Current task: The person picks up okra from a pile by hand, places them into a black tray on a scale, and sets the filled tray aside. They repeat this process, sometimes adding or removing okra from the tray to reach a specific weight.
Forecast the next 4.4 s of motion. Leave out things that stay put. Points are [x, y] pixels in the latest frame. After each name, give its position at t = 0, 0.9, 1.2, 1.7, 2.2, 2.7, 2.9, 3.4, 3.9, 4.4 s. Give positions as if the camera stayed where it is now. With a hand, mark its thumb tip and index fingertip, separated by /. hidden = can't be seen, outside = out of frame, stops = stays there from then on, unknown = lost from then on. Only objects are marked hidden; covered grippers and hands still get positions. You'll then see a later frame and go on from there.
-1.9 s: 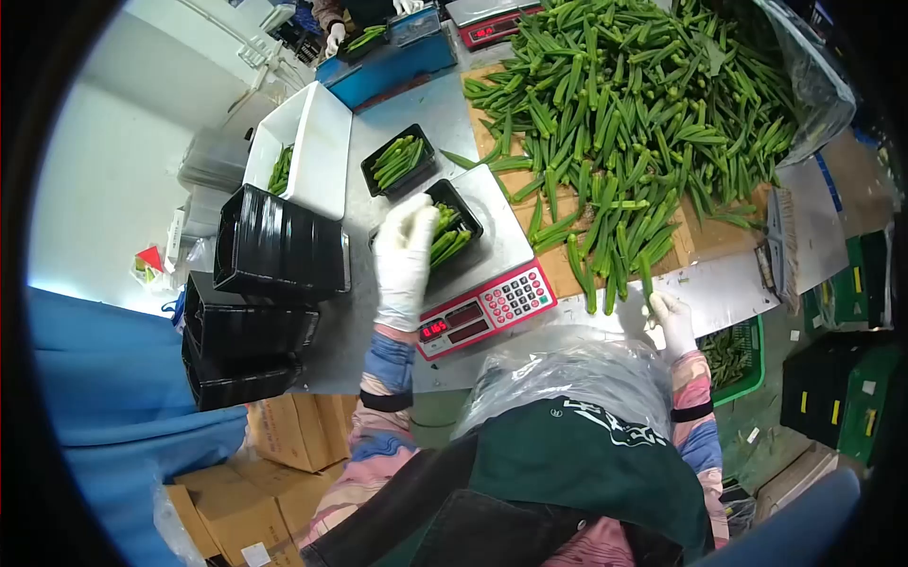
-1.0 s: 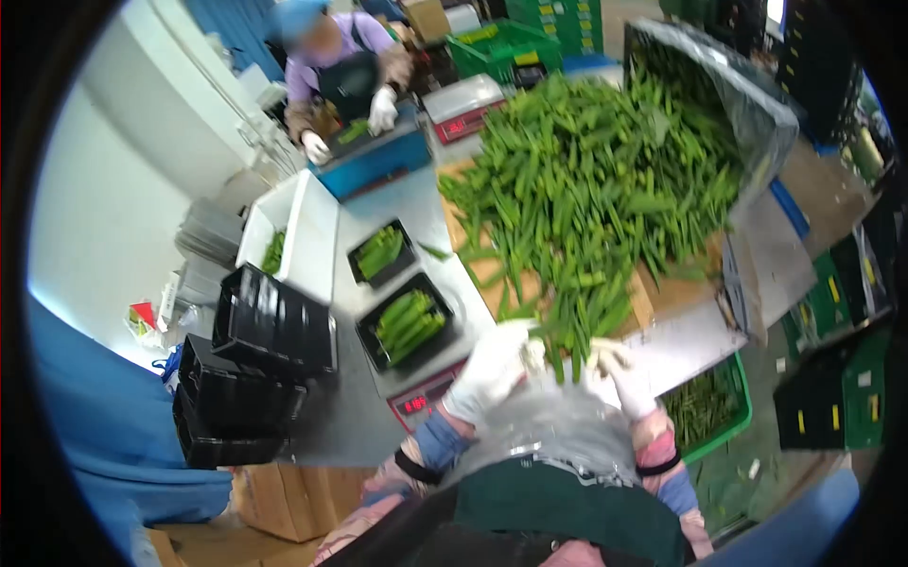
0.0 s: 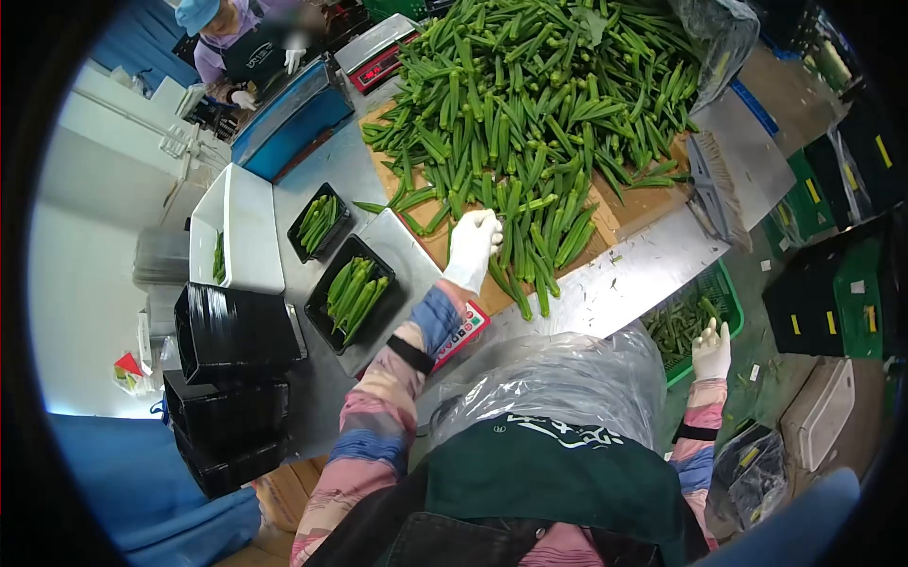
black plastic tray: [350, 293] [350, 293] [350, 293] [350, 293] [350, 293] [350, 293] [350, 293] [349, 291] [317, 232] [313, 228]
okra pod: hidden [361, 236] [497, 238] hidden hidden hidden hidden hidden hidden hidden
okra pod: hidden hidden hidden [507, 235] [440, 226] hidden hidden hidden hidden hidden
left hand: [496, 217]/[496, 214] [357, 274]/[377, 263] [465, 270]/[478, 256] [512, 249]/[502, 241] [442, 248]/[440, 230] [291, 312]/[290, 298] [287, 333]/[285, 322] [325, 325]/[334, 329] [299, 255]/[303, 257] [189, 323]/[188, 326]
right hand: [725, 323]/[715, 320] [686, 311]/[679, 301] [676, 303]/[668, 294] [685, 329]/[679, 320] [683, 323]/[678, 311] [681, 310]/[674, 300] [681, 313]/[673, 302] [673, 300]/[665, 292] [675, 299]/[667, 292] [654, 285]/[644, 277]

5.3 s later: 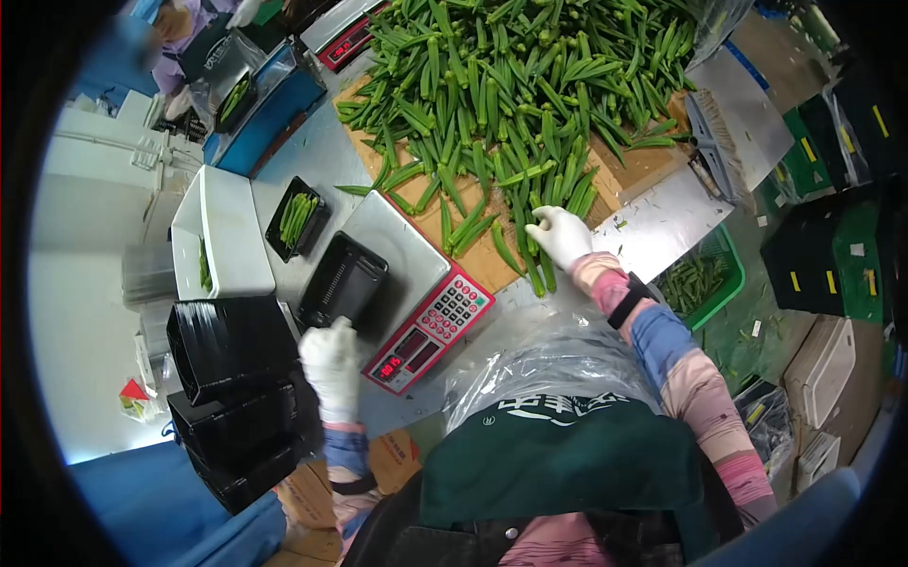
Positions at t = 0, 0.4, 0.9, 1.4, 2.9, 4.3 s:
black plastic tray: [342, 283] [353, 284] [358, 299] stops
bunch of okra: hidden hidden hidden [504, 252] [544, 252] [557, 192]
left hand: [348, 331]/[345, 327] [383, 297]/[371, 269] [532, 267]/[517, 246] [515, 249]/[515, 249] [549, 262]/[533, 257] [561, 198]/[550, 189]
right hand: [528, 228]/[537, 217] [511, 214]/[522, 206] [648, 241]/[653, 237] [568, 227]/[575, 223] [658, 198]/[656, 196] [554, 261]/[581, 221]

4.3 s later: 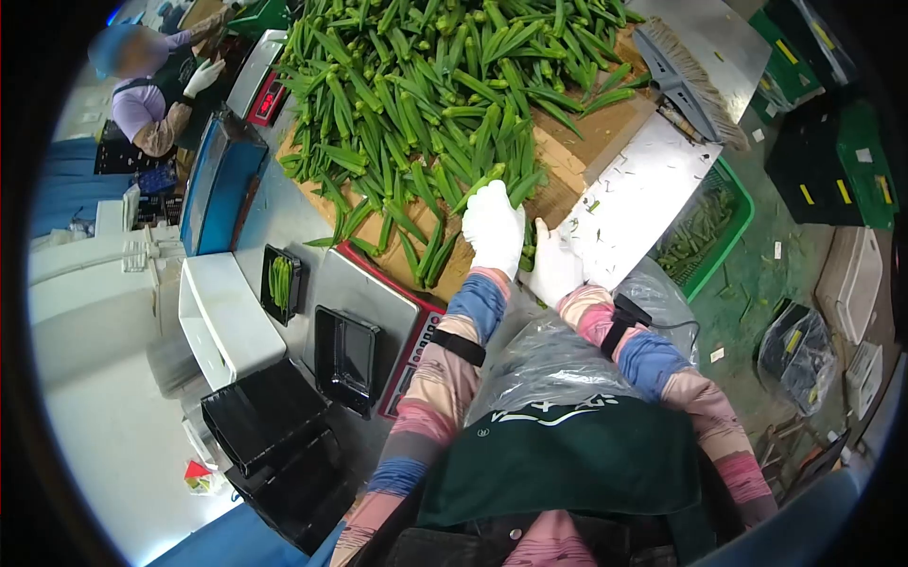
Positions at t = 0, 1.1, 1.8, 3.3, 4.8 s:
bunch of okra: [508, 196] [477, 249] [539, 262] [530, 263] [268, 272]
left hand: [514, 201]/[499, 195] [495, 262]/[486, 251] [530, 282]/[532, 264] [485, 269]/[502, 248] [438, 260]/[407, 243]
right hand: [526, 268]/[545, 218] [560, 250]/[559, 241] [540, 282]/[547, 247] [548, 260]/[527, 255] [548, 268]/[536, 266]

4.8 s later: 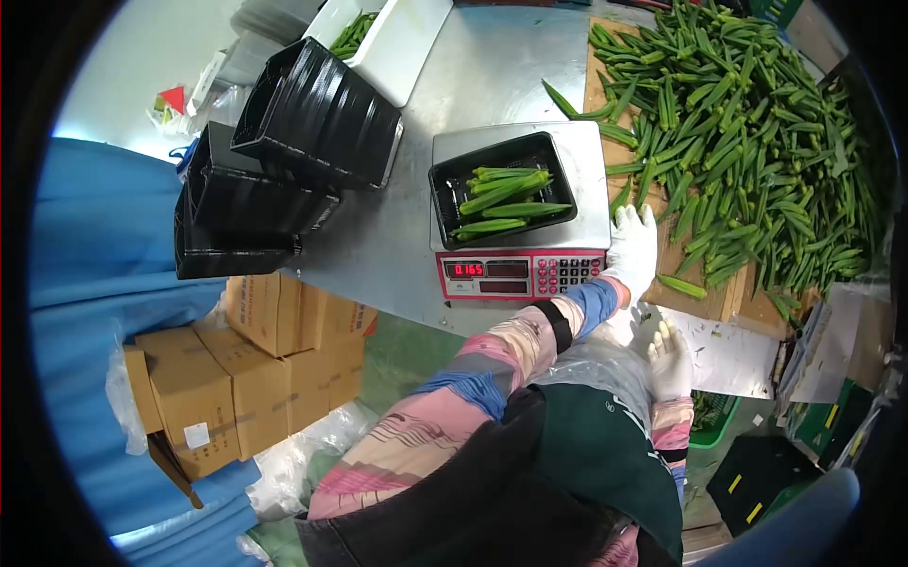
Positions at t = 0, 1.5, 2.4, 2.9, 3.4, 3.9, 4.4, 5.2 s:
black plastic tray: hidden hidden hidden hidden [285, 33] [463, 167] stops
okra pod: [682, 286] [682, 286] [682, 286] [677, 289] [702, 308] [728, 321] [737, 276] [736, 372]
left hand: [641, 238]/[643, 204] [418, 195]/[424, 193] [453, 49]/[462, 50] [276, 99]/[279, 116] [299, 88]/[297, 90] [650, 226]/[662, 196] [749, 265]/[751, 235] [654, 319]/[664, 307]
right hand: [677, 333]/[667, 320] [681, 341]/[672, 330] [681, 337]/[670, 329] [687, 307]/[694, 294] [707, 333]/[699, 320] [731, 332]/[725, 320] [743, 278]/[738, 268] [730, 377]/[730, 368]

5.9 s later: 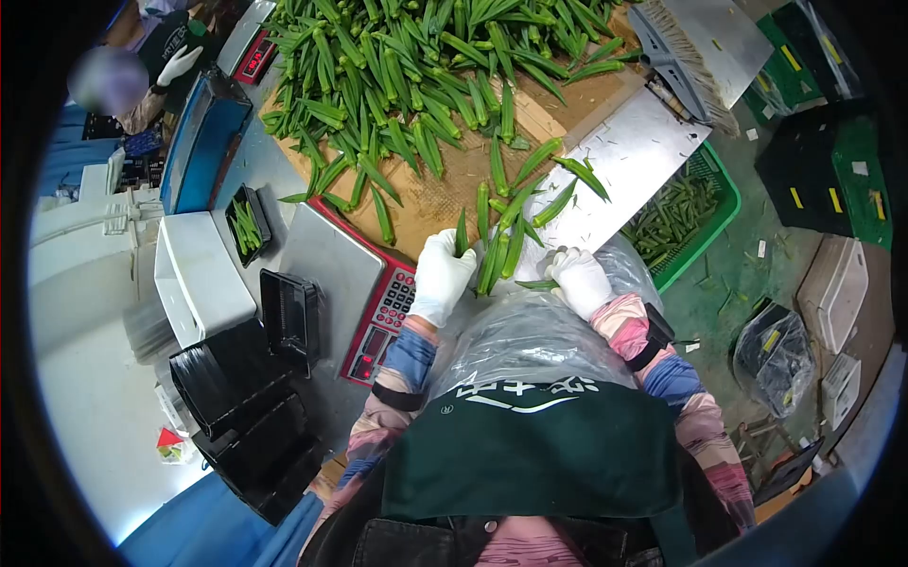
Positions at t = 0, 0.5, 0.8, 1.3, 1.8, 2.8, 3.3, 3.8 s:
bunch of okra: [501, 238] [492, 253] [448, 225] [479, 232] [522, 244] [529, 230] [461, 212] [422, 211]
left hand: [469, 256]/[460, 239] [494, 272]/[481, 253] [464, 230]/[453, 224] [497, 242]/[481, 225] [526, 259]/[512, 237] [516, 223]/[507, 212] [468, 221]/[461, 189] [412, 223]/[437, 201]
right hand: [557, 291]/[557, 276] [590, 186]/[594, 160] [570, 166]/[572, 144] [573, 207]/[560, 187] [548, 219]/[529, 195] [486, 176]/[497, 148] [465, 222]/[465, 186] [439, 268]/[445, 192]

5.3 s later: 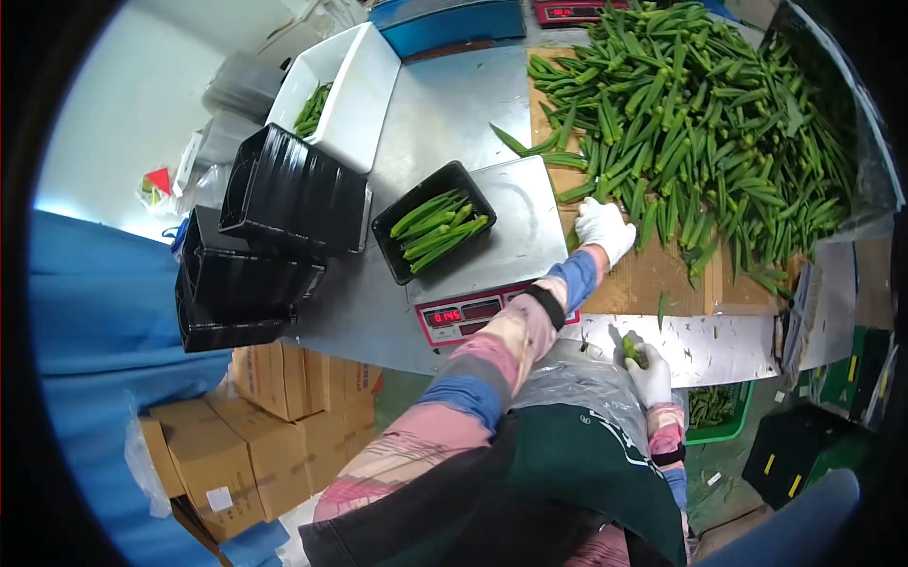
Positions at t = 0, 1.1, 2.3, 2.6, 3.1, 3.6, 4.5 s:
black plastic tray: [433, 223] [433, 223] [433, 223] [434, 221] [428, 134] [437, 99] [437, 99]
bunch of okra: [437, 230] [437, 230] [437, 230] [435, 229] [426, 135] [438, 100] [438, 100]
left hand: [629, 226]/[607, 218] [636, 241]/[645, 229] [354, 250]/[357, 245] [392, 247]/[389, 242] [403, 167]/[407, 162] [410, 114]/[397, 95] [250, 178]/[255, 194]
right hand: [627, 362]/[634, 352] [646, 351]/[651, 342] [632, 354]/[636, 346] [633, 353]/[636, 347] [628, 352]/[633, 351] [626, 353]/[632, 350] [624, 348]/[630, 343]

